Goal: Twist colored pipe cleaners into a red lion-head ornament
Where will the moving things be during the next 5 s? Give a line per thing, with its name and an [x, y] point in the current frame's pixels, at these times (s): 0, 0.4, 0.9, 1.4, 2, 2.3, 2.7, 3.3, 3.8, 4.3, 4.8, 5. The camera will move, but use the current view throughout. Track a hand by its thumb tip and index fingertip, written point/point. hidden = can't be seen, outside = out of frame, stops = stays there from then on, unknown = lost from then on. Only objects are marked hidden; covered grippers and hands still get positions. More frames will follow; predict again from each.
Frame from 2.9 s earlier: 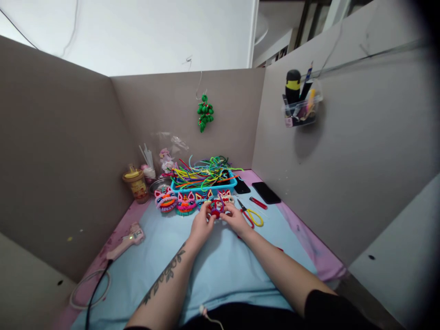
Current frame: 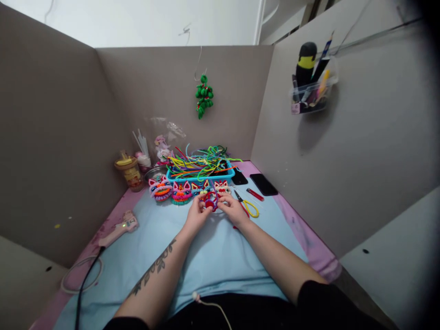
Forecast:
right hand: [217, 203]/[218, 204] [216, 207]/[217, 208] [218, 208]/[215, 209] [216, 210]/[215, 213] [215, 210]/[214, 212] [214, 208]/[216, 210] [216, 208]/[218, 211] stops

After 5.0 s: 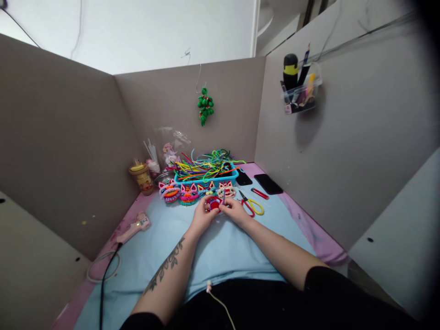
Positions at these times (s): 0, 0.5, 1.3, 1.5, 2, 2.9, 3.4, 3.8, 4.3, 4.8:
left hand: [219, 208]/[213, 197] [220, 210]/[215, 198] [220, 210]/[213, 195] [220, 209]/[212, 194] [216, 206]/[209, 195] [213, 204]/[206, 197] [215, 206]/[209, 196] [214, 205]/[207, 196] [217, 205]/[209, 196] [212, 202]/[205, 195]

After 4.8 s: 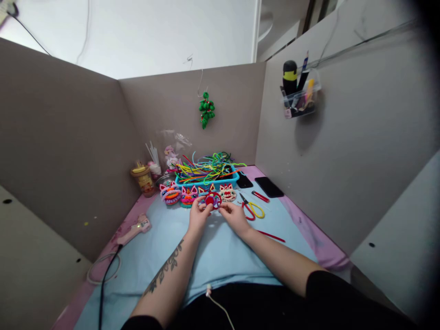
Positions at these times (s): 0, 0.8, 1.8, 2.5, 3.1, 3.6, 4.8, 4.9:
red and purple pipe-cleaner ornament: [212, 201] [212, 201] [216, 206] [217, 206] [214, 203] [218, 209] [221, 208] [221, 205]
left hand: [213, 204]/[206, 198] [212, 204]/[205, 197] [216, 207]/[212, 201] [216, 206]/[211, 199] [214, 204]/[207, 200] [219, 211]/[213, 204] [216, 207]/[207, 198] [215, 206]/[206, 196]
right hand: [221, 209]/[219, 207] [224, 207]/[217, 208] [221, 208]/[222, 207] [223, 205]/[222, 208] [220, 211]/[219, 211] [225, 207]/[222, 208] [224, 203]/[225, 207] [226, 200]/[226, 205]

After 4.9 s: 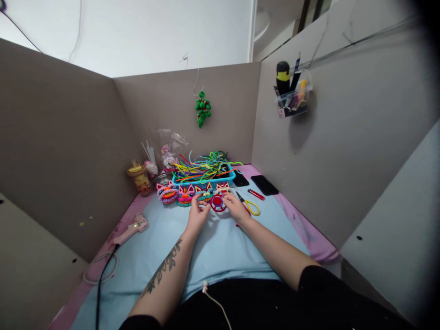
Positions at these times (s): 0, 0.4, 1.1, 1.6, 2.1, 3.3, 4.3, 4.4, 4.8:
right hand: [222, 199]/[222, 203] [220, 201]/[220, 203] [219, 207]/[217, 207] [217, 208]/[219, 203] [218, 209]/[221, 208] [217, 213]/[219, 212] [219, 204]/[219, 205] stops

